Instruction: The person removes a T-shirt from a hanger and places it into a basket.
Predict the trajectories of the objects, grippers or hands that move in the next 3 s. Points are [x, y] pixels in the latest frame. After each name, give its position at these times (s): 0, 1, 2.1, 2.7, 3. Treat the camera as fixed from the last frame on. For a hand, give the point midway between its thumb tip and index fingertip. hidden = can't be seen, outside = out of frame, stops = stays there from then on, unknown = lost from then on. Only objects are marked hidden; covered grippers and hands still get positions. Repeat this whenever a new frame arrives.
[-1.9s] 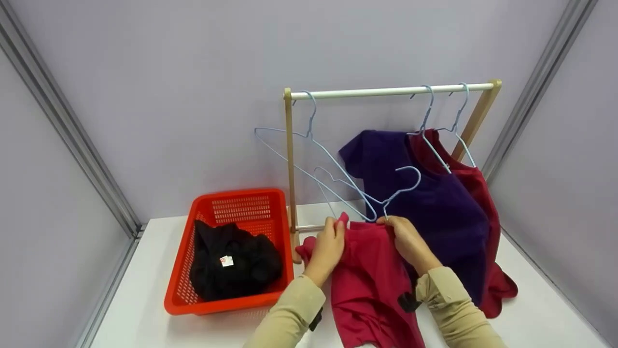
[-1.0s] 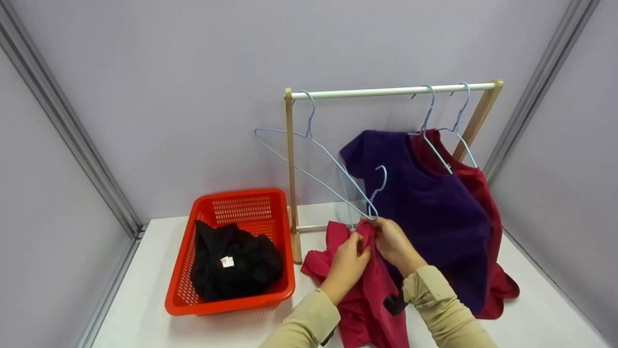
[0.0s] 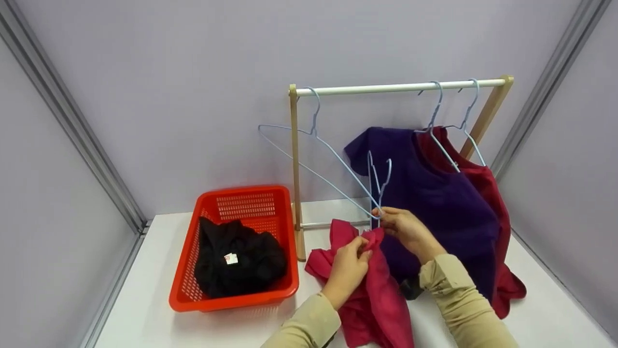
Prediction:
pink T-shirt: [372, 285] [364, 286] [364, 291] [364, 273] hidden
light blue wire hanger: [377, 212] [382, 193] [385, 183] [376, 177] hidden
left hand: [371, 247] [349, 289] [350, 285] [345, 261] unknown
right hand: [374, 212] [383, 183] [386, 169] [380, 167] unknown

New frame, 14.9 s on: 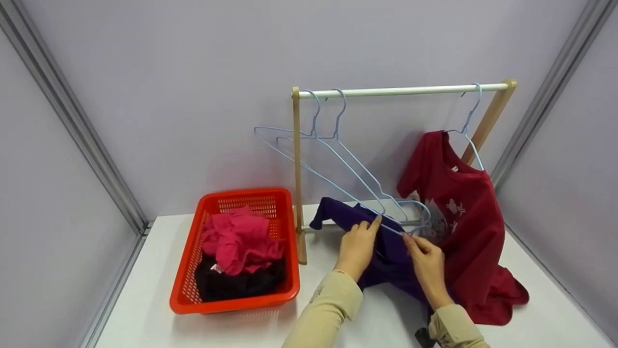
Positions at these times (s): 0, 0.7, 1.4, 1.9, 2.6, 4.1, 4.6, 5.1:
light blue wire hanger: [394, 246] [394, 247] [400, 249] [402, 249] [405, 249] stops
left hand: [376, 223] [367, 224] [353, 214] [334, 210] [323, 211] [323, 209] [318, 213] [324, 210]
right hand: [404, 236] [403, 240] [415, 239] [418, 241] [422, 240] stops

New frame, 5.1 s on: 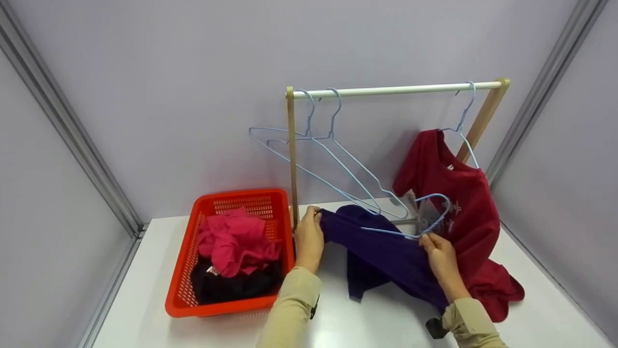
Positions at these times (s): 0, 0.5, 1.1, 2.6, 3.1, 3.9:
purple T-shirt: [381, 250] [384, 252] [378, 252] [373, 269] stops
light blue wire hanger: [406, 247] [409, 244] [403, 236] [390, 220] [391, 218] [402, 187]
left hand: [320, 210] [320, 218] [328, 225] [383, 248] [382, 253] [366, 258]
right hand: [420, 238] [423, 237] [422, 232] [401, 220] [398, 220] [409, 187]

